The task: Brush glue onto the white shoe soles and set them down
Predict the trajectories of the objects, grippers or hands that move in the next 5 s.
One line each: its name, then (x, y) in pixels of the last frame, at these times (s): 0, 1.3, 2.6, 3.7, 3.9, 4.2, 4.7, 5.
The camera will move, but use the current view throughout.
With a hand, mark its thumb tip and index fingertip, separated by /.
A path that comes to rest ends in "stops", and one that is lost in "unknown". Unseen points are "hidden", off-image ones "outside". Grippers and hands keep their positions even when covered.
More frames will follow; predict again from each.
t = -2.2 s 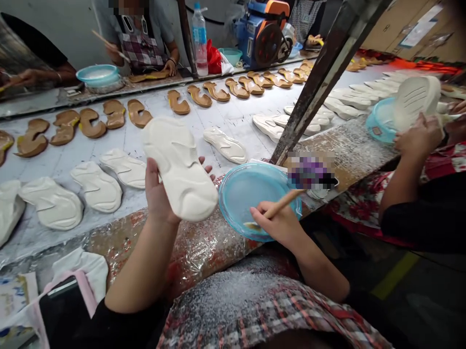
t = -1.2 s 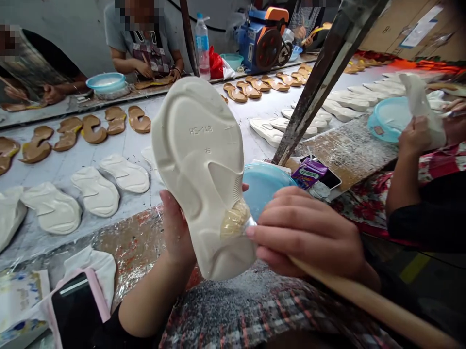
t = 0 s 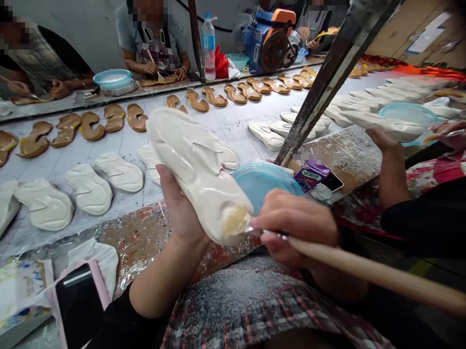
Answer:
wooden-handled glue brush: (346, 262) (312, 201) (298, 290) (353, 266) (353, 297) (301, 290) (342, 236) (337, 226)
white shoe sole: (198, 174) (134, 199) hidden (191, 194) (191, 195) (193, 190) (158, 166) (154, 166)
left hand: (157, 159)/(204, 152) (184, 198)/(173, 185) (132, 184)/(142, 155) (147, 173)/(194, 154) (147, 173)/(193, 155) (157, 173)/(189, 154) (137, 173)/(147, 161) (184, 161)/(185, 162)
right hand: (275, 256)/(261, 251) (267, 199)/(273, 213) (238, 251)/(241, 244) (274, 260)/(260, 249) (282, 276)/(261, 260) (235, 249)/(242, 249) (271, 216)/(268, 224) (276, 212)/(274, 220)

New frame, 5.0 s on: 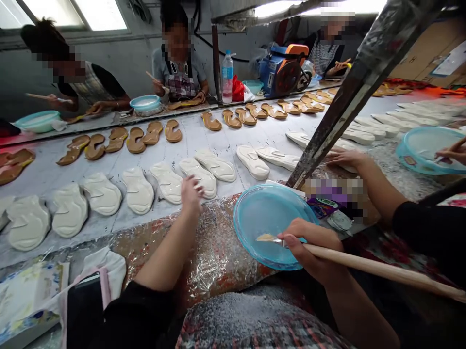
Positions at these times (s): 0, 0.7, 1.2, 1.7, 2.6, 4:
wooden-handled glue brush: (357, 264) (344, 253) (342, 253) (320, 239) (354, 335) outside
white shoe sole: (253, 161) (253, 161) (257, 156) (245, 175) (226, 202) (205, 184)
left hand: (195, 175)/(196, 176) (245, 164)/(242, 167) (246, 153)/(247, 155) unknown
right hand: (284, 238)/(282, 247) (286, 232)/(283, 243) (292, 231)/(286, 243) (273, 227)/(279, 241) (248, 267)/(245, 254) (255, 303)/(249, 285)

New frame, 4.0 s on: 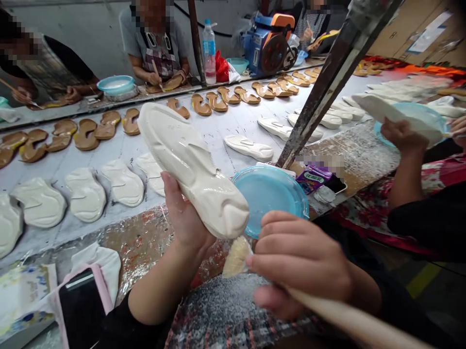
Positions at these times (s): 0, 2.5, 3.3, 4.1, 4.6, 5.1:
wooden-handled glue brush: (331, 312) (295, 301) (341, 262) (340, 289) (352, 231) (320, 215)
white shoe sole: (193, 170) (111, 156) (185, 188) (202, 188) (171, 153) (171, 153)
left hand: (164, 165)/(208, 153) (167, 182)/(122, 170) (144, 173)/(191, 154) (178, 175)/(195, 163) unknown
right hand: (252, 271)/(245, 258) (235, 254)/(236, 245) (248, 228)/(250, 229) (252, 253)/(251, 256) (285, 216)/(282, 224) (270, 206)/(274, 218)

